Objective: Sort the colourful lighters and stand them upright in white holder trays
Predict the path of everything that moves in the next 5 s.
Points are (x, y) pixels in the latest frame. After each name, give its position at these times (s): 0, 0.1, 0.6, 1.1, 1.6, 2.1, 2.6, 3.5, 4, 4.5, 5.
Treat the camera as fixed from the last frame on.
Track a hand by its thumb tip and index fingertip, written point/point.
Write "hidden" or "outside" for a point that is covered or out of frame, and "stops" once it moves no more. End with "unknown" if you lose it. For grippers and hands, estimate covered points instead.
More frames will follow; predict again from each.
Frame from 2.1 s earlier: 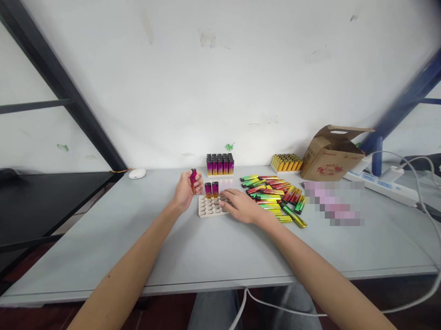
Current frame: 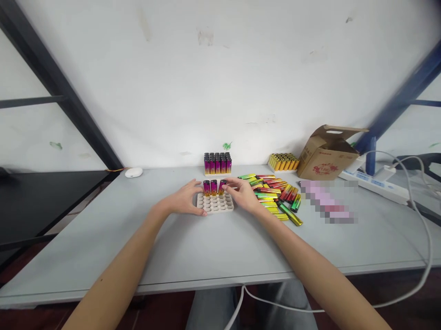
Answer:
white holder tray: (216, 203) (216, 202) (217, 201) (218, 198) (219, 199) (219, 199) (219, 199) (219, 199) (219, 199) (221, 199) (224, 198)
left hand: (206, 217)/(209, 192) (206, 215)/(209, 192) (210, 213)/(210, 191) (211, 208)/(207, 188) (211, 208)/(208, 188) (212, 210)/(210, 190) (212, 209)/(211, 191) (212, 209)/(211, 191) (212, 209)/(211, 191) (214, 209)/(213, 190) (213, 206)/(210, 186)
right hand: (223, 186)/(220, 184) (223, 186)/(220, 184) (225, 188)/(221, 185) (258, 185)/(247, 184) (248, 190)/(244, 195) (246, 172)/(242, 175) (246, 165)/(244, 173) (245, 170)/(251, 182) (242, 174)/(247, 184) (245, 169)/(243, 184) (237, 173)/(234, 177)

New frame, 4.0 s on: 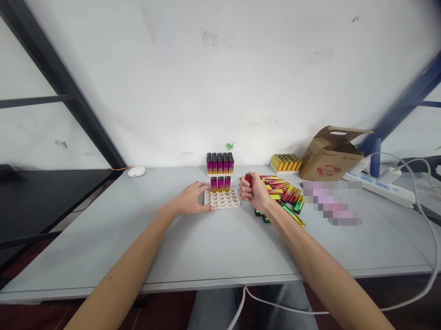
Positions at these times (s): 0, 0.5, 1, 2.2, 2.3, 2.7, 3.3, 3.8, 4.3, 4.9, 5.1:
red and gold lighter: (249, 183) (247, 182) (242, 179) (208, 180) (206, 181) (210, 183) (207, 183) (207, 185) (207, 186) (205, 184) (204, 183)
left hand: (214, 209)/(213, 191) (216, 209)/(215, 190) (215, 205)/(213, 186) (214, 184)/(212, 184) (214, 184)/(210, 186) (215, 186)/(214, 186) (211, 186)/(211, 187) (212, 189)/(210, 190) (210, 190)/(209, 191) (206, 190)/(205, 189) (206, 188)/(206, 189)
right hand: (245, 174)/(250, 184) (248, 169)/(246, 184) (240, 173)/(237, 177) (241, 177)/(239, 178) (239, 182)/(236, 181) (228, 208)/(231, 190) (225, 210)/(227, 191) (235, 187)/(234, 181) (269, 180)/(263, 174) (266, 180)/(262, 178) (262, 174)/(259, 170)

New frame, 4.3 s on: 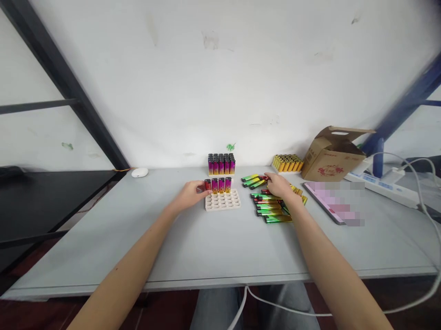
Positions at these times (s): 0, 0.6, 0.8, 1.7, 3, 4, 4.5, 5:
red and gold lighter: hidden (265, 177) (265, 172) (226, 189) (209, 188) (211, 189) (211, 188) (221, 187)
left hand: (212, 191)/(211, 191) (208, 190)/(206, 190) (208, 189)/(207, 189) (227, 195)/(226, 197) (209, 176)/(210, 187) (213, 183)/(213, 189) (208, 180)/(217, 185) (226, 187)/(230, 188)
right hand: (270, 181)/(264, 175) (267, 181)/(263, 178) (263, 174)/(260, 171) (228, 189)/(225, 182) (264, 163)/(240, 167) (264, 164)/(242, 167) (268, 162)/(245, 165) (258, 163)/(232, 169)

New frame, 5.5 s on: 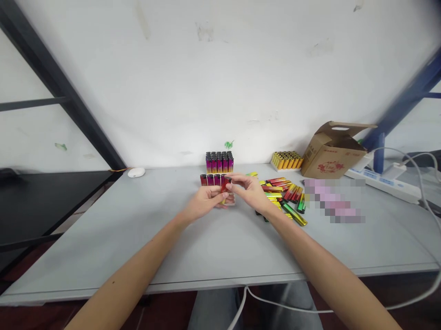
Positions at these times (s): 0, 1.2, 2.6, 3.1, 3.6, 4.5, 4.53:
red and gold lighter: (224, 189) (231, 182) (233, 175) stops
red and gold lighter: hidden hidden (236, 186) (209, 186) (203, 186) stops
left hand: (228, 195)/(233, 196) (210, 206)/(209, 186) (229, 197)/(226, 190) (218, 183)/(215, 185) (202, 174)/(208, 185) (204, 181)/(205, 185) (204, 181)/(206, 185)
right hand: (227, 185)/(226, 181) (231, 180)/(228, 178) (236, 180)/(238, 176) (257, 161)/(244, 166) (265, 160)/(248, 164) stops

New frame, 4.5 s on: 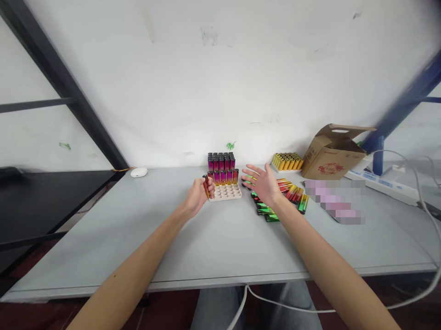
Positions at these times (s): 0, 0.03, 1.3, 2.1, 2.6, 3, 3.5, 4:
red and gold lighter: (207, 187) (207, 187) (220, 192) (232, 182) (223, 183) (221, 183) (218, 183) (217, 183)
left hand: (206, 180)/(208, 184) (206, 180)/(208, 185) (228, 194)/(226, 195) (219, 199)/(215, 181) (223, 202)/(217, 186) (216, 188)/(214, 184) (217, 187)/(216, 186) (216, 185)/(214, 187)
right hand: (266, 162)/(248, 166) (266, 161)/(248, 165) (225, 188)/(223, 187) (231, 181)/(230, 178) (226, 184)/(223, 180) (223, 184)/(219, 180) (225, 186)/(219, 176) (261, 166)/(253, 162)

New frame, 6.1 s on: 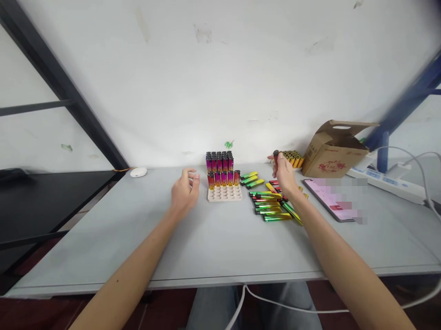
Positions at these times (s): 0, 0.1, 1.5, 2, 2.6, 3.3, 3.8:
red and gold lighter: (270, 167) (270, 165) (216, 188) (209, 186) stops
left hand: (197, 176)/(197, 173) (199, 178)/(201, 176) (225, 191)/(223, 191) (217, 185)/(217, 186) (207, 177)/(210, 187) (209, 181)/(211, 188) (207, 177)/(213, 185)

